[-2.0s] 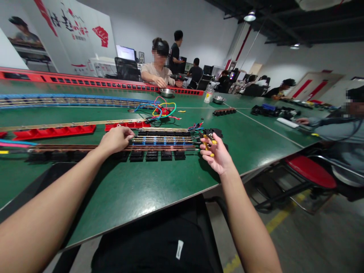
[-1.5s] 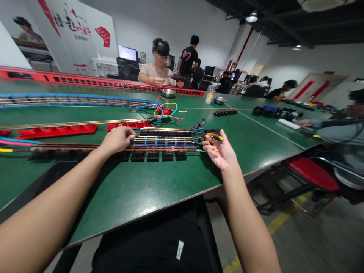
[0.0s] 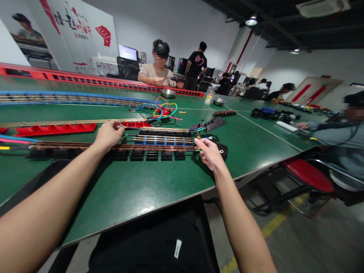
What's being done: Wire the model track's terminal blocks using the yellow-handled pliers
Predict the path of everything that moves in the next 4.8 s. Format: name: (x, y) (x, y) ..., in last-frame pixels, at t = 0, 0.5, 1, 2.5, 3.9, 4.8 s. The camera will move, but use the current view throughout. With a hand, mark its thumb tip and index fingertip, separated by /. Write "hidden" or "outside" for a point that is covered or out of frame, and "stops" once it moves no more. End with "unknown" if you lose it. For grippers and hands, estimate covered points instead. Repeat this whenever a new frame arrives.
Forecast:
right hand: (195, 138)/(199, 145) (194, 139)/(200, 146) (191, 141)/(198, 147) (193, 141)/(196, 149) (187, 147)/(194, 134) (210, 135)/(203, 134)

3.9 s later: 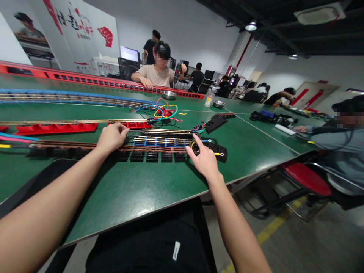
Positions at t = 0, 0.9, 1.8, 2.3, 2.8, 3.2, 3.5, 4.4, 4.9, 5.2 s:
yellow-handled pliers: (195, 145) (202, 145) (204, 144) (206, 139) (205, 139) (203, 139) (203, 139) (205, 142) (200, 144) (199, 144)
left hand: (129, 129)/(127, 132) (129, 129)/(127, 132) (128, 129)/(127, 131) (128, 129)/(127, 131) (128, 129)/(128, 131) (128, 129)/(128, 131) (129, 127)/(127, 126) (175, 143)/(167, 133) stops
right hand: (187, 148)/(194, 136) (210, 137)/(203, 136) (207, 143)/(206, 138) (210, 135)/(208, 132) (209, 133)/(205, 131) (205, 132)/(203, 131) (206, 132)/(204, 130) (209, 140)/(206, 135) (197, 149)/(195, 142) (197, 153)/(193, 145)

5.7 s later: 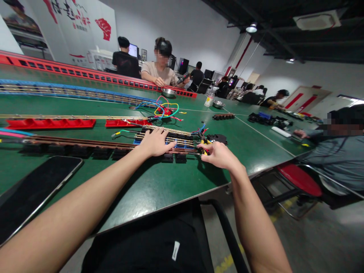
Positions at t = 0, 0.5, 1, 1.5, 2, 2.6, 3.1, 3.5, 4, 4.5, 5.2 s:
yellow-handled pliers: (204, 146) (218, 140) (214, 139) (216, 139) (216, 138) (217, 135) (218, 139) (219, 138) (227, 135) (223, 130) (220, 136)
right hand: (204, 156)/(197, 147) (212, 138)/(212, 132) (216, 138)/(216, 139) (216, 147)/(216, 135) (215, 141)/(214, 134) (216, 126)/(212, 134) (222, 128)/(214, 137) (218, 131)/(219, 142) (229, 127)/(231, 140) (222, 122)/(225, 133) (223, 130)/(220, 134)

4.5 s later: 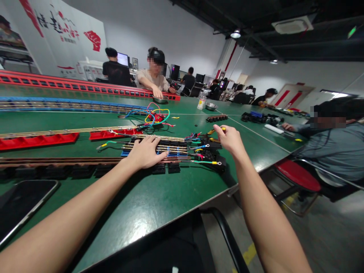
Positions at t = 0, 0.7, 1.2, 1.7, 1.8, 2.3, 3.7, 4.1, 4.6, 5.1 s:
yellow-handled pliers: (215, 134) (213, 140) (210, 140) (199, 141) (199, 141) (210, 140) (218, 129) (210, 130) (211, 136) (213, 142)
right hand: (214, 125)/(218, 137) (216, 134)/(213, 138) (212, 136)/(210, 142) (196, 144)/(199, 147) (197, 144)/(199, 147) (213, 131)/(212, 142) (222, 117)/(219, 126) (213, 117)/(212, 128) (216, 128)/(213, 130) (216, 136)/(213, 137)

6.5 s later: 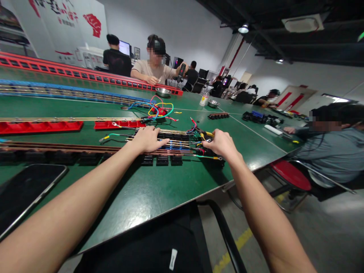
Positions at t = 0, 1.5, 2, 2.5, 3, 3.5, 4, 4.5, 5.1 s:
yellow-handled pliers: (205, 136) (191, 137) (196, 137) (202, 134) (203, 132) (205, 132) (208, 134) (208, 134) (237, 151)
left hand: (169, 140)/(159, 132) (168, 140)/(159, 130) (198, 142)/(188, 138) (196, 133)/(198, 133) (202, 130)/(204, 138) (164, 129)/(157, 129) (162, 133)/(152, 134) (169, 140)/(154, 131) (165, 137)/(154, 132)
right hand: (204, 142)/(211, 138) (202, 138)/(197, 134) (207, 138)/(203, 134) (203, 137)/(201, 130) (198, 134)/(197, 126) (211, 123)/(205, 127) (218, 126)/(210, 128) (217, 121)/(209, 129) (248, 138)/(234, 142)

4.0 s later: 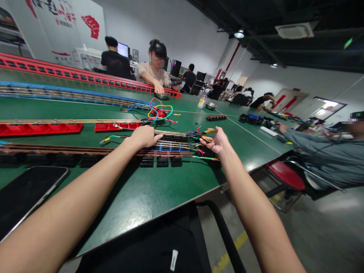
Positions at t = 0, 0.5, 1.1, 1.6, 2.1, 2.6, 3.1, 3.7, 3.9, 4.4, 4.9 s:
yellow-handled pliers: (207, 136) (207, 135) (234, 152) (219, 166) (219, 166) (212, 165) (210, 168) (210, 170) (210, 173) (211, 167) (213, 170)
left hand: (163, 135)/(152, 136) (170, 142)/(154, 133) (166, 139)/(155, 133) (170, 147)/(166, 142) (168, 145)/(162, 139) (169, 146)/(162, 142) stops
right hand: (216, 128)/(209, 130) (216, 124)/(208, 131) (245, 140)/(232, 143) (228, 160)/(220, 159) (224, 164)/(217, 161) (212, 172)/(214, 168) (208, 175)/(212, 179) (205, 172)/(205, 179) (206, 167)/(202, 174) (213, 161)/(209, 166) (214, 167)/(209, 170)

